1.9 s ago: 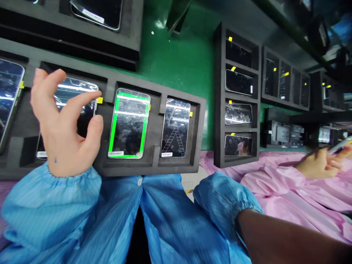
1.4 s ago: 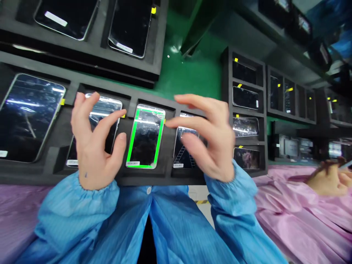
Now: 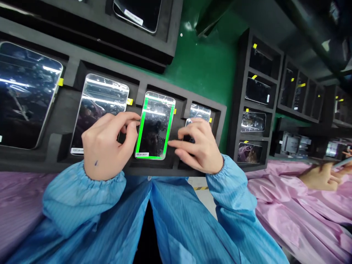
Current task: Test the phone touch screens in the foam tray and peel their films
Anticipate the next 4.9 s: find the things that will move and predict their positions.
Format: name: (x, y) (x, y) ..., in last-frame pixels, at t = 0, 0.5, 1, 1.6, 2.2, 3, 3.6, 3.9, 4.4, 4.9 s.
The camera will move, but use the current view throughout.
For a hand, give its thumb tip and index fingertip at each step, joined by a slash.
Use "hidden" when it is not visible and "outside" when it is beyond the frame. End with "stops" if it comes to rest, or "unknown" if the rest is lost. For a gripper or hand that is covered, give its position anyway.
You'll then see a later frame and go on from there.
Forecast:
right hand: (174, 148)/(169, 143) (163, 172)/(159, 161) (141, 170)/(136, 157) (145, 174)/(141, 158) (144, 174)/(143, 159) (173, 169)/(169, 158) (174, 168)/(171, 158) (176, 143)/(172, 134) (151, 106)/(150, 94) (154, 122)/(153, 108)

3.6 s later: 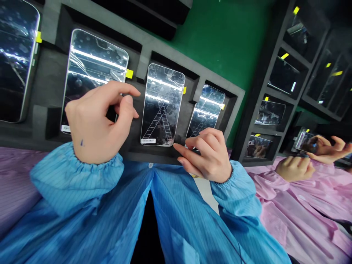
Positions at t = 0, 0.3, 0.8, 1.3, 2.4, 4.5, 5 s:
left hand: (127, 99)/(138, 92) (129, 100)/(140, 93) (129, 99)/(142, 96) (129, 100)/(142, 96) (127, 99)/(138, 93) (139, 116)/(134, 71) (135, 108)/(129, 75)
right hand: (179, 157)/(176, 146) (183, 129)/(179, 118) (155, 82)/(155, 67) (159, 103)/(158, 86) (167, 155)/(179, 155) (160, 145)/(179, 123) (180, 90)/(186, 78)

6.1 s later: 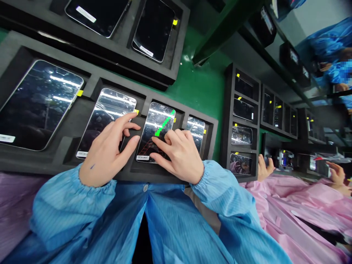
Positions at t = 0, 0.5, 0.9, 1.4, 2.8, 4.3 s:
left hand: (137, 137)/(136, 114) (136, 136)/(137, 114) (136, 137)/(137, 114) (137, 136)/(136, 113) (129, 133)/(129, 113) (132, 138)/(138, 128)
right hand: (149, 154)/(153, 140) (133, 178)/(142, 159) (136, 169)/(143, 157) (150, 115)/(154, 105) (152, 158)/(159, 146) (157, 164)/(166, 160)

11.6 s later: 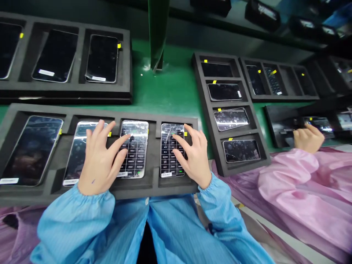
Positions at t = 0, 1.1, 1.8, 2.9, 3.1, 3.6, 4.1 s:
left hand: (124, 151)/(132, 136) (123, 140)/(125, 122) (148, 148)/(148, 125) (146, 136)/(145, 135) (144, 140)/(145, 138) (143, 140)/(144, 140) (140, 148)/(143, 142)
right hand: (174, 148)/(173, 136) (189, 146)/(187, 140) (182, 140)/(185, 130) (187, 140)/(178, 137) (189, 143)/(178, 140) (189, 144)/(178, 141) (189, 147)/(177, 145)

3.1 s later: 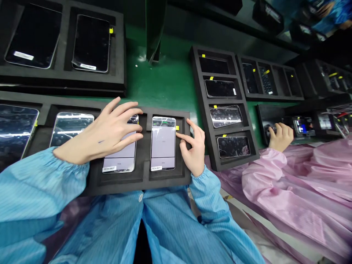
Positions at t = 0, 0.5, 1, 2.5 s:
left hand: (140, 135)/(140, 133) (138, 135)/(139, 135) (135, 143)/(139, 137) (124, 138)/(129, 123)
right hand: (185, 139)/(174, 135) (185, 140)/(174, 137) (185, 142)/(173, 141) (177, 134)/(172, 127)

